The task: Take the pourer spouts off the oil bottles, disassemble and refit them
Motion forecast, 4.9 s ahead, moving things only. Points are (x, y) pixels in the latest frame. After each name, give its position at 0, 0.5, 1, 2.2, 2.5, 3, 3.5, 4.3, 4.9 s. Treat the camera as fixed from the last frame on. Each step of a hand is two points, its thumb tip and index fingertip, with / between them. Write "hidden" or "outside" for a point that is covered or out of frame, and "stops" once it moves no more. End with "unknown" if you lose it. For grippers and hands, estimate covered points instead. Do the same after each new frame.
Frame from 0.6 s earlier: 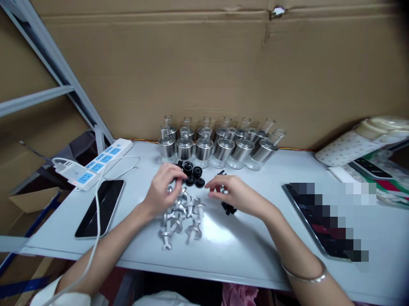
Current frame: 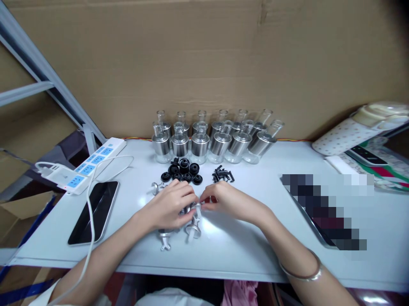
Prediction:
silver pourer spout: (197, 207) (202, 195) (201, 187) (211, 193) (211, 193) (214, 199) (211, 197) (228, 173) (231, 194)
black ribbed pourer stopper: hidden hidden hidden hidden hidden hidden hidden (182, 165) (209, 202)
small black spout plug: hidden hidden hidden (220, 184) (219, 186) (226, 195) hidden hidden hidden
left hand: (194, 207)/(196, 205) (205, 209)/(201, 194) (202, 205)/(203, 191) (205, 212)/(211, 197) (204, 212)/(213, 197) (205, 222)/(220, 204) (203, 212)/(214, 197) (186, 164)/(189, 161) (207, 210)/(204, 203)
right hand: (205, 206)/(203, 212) (209, 190)/(209, 195) (219, 180)/(221, 181) (222, 184)/(221, 182) (222, 187)/(217, 184) (231, 194)/(209, 198) (221, 186)/(208, 190) (239, 178)/(230, 170) (248, 195)/(240, 191)

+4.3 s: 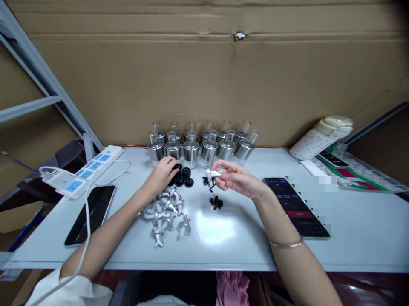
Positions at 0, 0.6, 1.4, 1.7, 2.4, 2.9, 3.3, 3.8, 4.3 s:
silver pourer spout: (213, 174) (213, 189) (199, 185) (199, 188) (196, 190) (197, 188) (197, 188) (192, 184) (191, 184)
black ribbed pourer stopper: (175, 169) (197, 198) (190, 187) (191, 188) (189, 191) (191, 189) (194, 193) (191, 189) (191, 187)
left hand: (178, 168)/(182, 166) (195, 205)/(192, 198) (188, 192)/(186, 188) (191, 195)/(187, 191) (193, 197)/(188, 195) (192, 196)/(190, 188) (189, 190)/(194, 182) (187, 190)/(188, 184) (189, 193)/(188, 184)
right hand: (220, 177)/(214, 171) (226, 189)/(221, 187) (201, 186)/(206, 184) (200, 189)/(207, 186) (196, 192)/(206, 191) (198, 186)/(203, 186) (199, 185)/(200, 186) (195, 180)/(194, 180) (192, 193)/(194, 187)

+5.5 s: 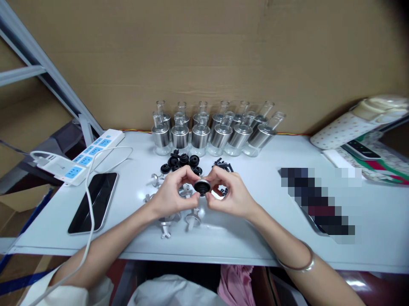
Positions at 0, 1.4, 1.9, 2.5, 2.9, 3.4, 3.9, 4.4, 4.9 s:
black ribbed pourer stopper: (202, 188) (200, 183) (205, 194) (206, 196) (205, 192) (204, 192) (203, 192) (206, 198) hidden
black pourer lever cap: hidden (223, 176) (225, 164) (210, 171) (208, 167) (205, 167) (204, 166) (209, 171) (210, 170)
left hand: (198, 196)/(196, 186) (203, 189)/(207, 178) (207, 199)/(217, 186) (209, 201)/(221, 191) (207, 196)/(217, 187) (207, 196)/(214, 185) (206, 195)/(213, 184) (207, 204)/(214, 190) (205, 197)/(213, 186)
right hand: (209, 196)/(211, 190) (228, 176)/(222, 177) (225, 164)/(228, 167) (212, 176)/(220, 177) (213, 174)/(217, 176) (218, 177)/(211, 176) (217, 177)/(212, 178) (219, 177)/(204, 184) (214, 176)/(206, 180)

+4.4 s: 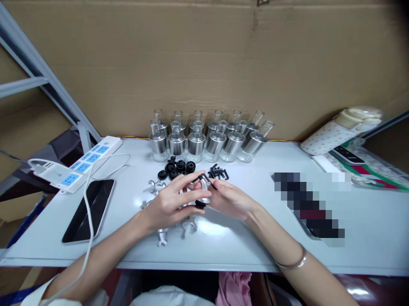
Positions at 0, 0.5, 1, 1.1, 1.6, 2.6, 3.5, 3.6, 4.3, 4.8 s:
glass oil bottle with steel sleeve: (158, 143) (158, 143) (158, 142) (157, 141) (186, 203) (216, 223) (213, 223) (214, 224) (215, 227) (148, 144)
silver pourer spout: (204, 192) (203, 188) (228, 178) (231, 177) (243, 171) (236, 172) (218, 174) (216, 176) (218, 179) (128, 97)
black ribbed pourer stopper: (201, 204) hidden hidden hidden hidden (231, 181) (216, 183) (215, 186) (218, 188) (134, 112)
black pourer lever cap: (204, 178) (204, 177) (238, 175) (241, 174) (250, 161) (245, 157) (221, 161) (216, 163) (218, 163) (115, 76)
left hand: (202, 209)/(209, 196) (200, 202)/(207, 192) (165, 152)/(154, 139) (166, 151)/(156, 143) (208, 233)/(198, 186) (225, 247)/(214, 212) (223, 241)/(214, 209) (224, 241)/(214, 211) (227, 245)/(218, 215) (165, 152)/(149, 139)
right hand: (213, 183)/(199, 190) (208, 182)/(201, 186) (232, 161)/(234, 180) (234, 162)/(237, 180) (255, 146)/(244, 169) (244, 168)/(247, 158) (215, 196)/(217, 176) (215, 196)/(216, 180) (224, 193)/(225, 175) (258, 157)/(266, 147)

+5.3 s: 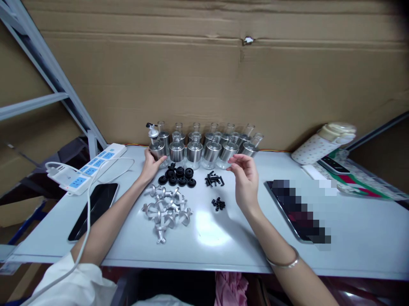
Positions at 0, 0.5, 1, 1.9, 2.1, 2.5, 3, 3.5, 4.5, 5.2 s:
silver pourer spout: hidden hidden (187, 213) (200, 196) (201, 194) (199, 197) (199, 196) (201, 191) stops
small black spout plug: hidden hidden hidden hidden hidden (218, 198) (215, 190) (211, 180) (210, 184) (210, 186)
left hand: (165, 156)/(155, 149) (163, 157)/(150, 142) (183, 195)/(183, 195) (197, 211)/(198, 197) (197, 210)/(203, 199) (197, 208)/(204, 203) (198, 209)/(205, 199) (195, 207)/(201, 193) stops
right hand: (232, 164)/(234, 158) (224, 166)/(224, 162) (197, 208)/(191, 207) (201, 194)/(203, 194) (202, 189)/(203, 191) (221, 197)/(217, 199) (215, 190)/(213, 193) (212, 178)/(211, 181) (211, 180)/(196, 185) (210, 180)/(203, 186)

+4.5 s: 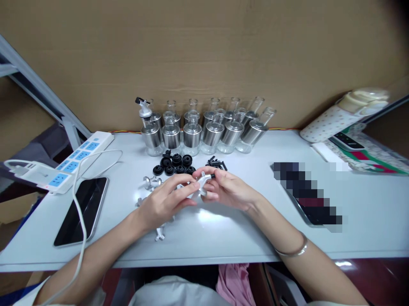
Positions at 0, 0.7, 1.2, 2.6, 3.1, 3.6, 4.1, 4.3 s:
silver pourer spout: (202, 184) (203, 185) (217, 163) (230, 153) (228, 185) (219, 187) (215, 188) (213, 190)
black ribbed pourer stopper: hidden hidden (164, 155) (163, 163) (208, 190) (206, 188) (203, 188) (202, 190)
small black spout plug: (213, 176) (213, 178) (229, 155) hidden hidden hidden hidden hidden
left hand: (194, 201)/(204, 187) (195, 204)/(203, 186) (161, 156)/(166, 149) (171, 160)/(174, 152) (202, 195)/(204, 186) (200, 193)/(202, 185) (199, 194)/(198, 190) (200, 197)/(197, 192)
right hand: (214, 171)/(195, 177) (213, 171)/(203, 177) (227, 148)/(218, 156) (237, 156)/(237, 151) (243, 185)/(237, 184) (235, 186)/(230, 185) (231, 189)/(227, 187) (230, 192)/(227, 190)

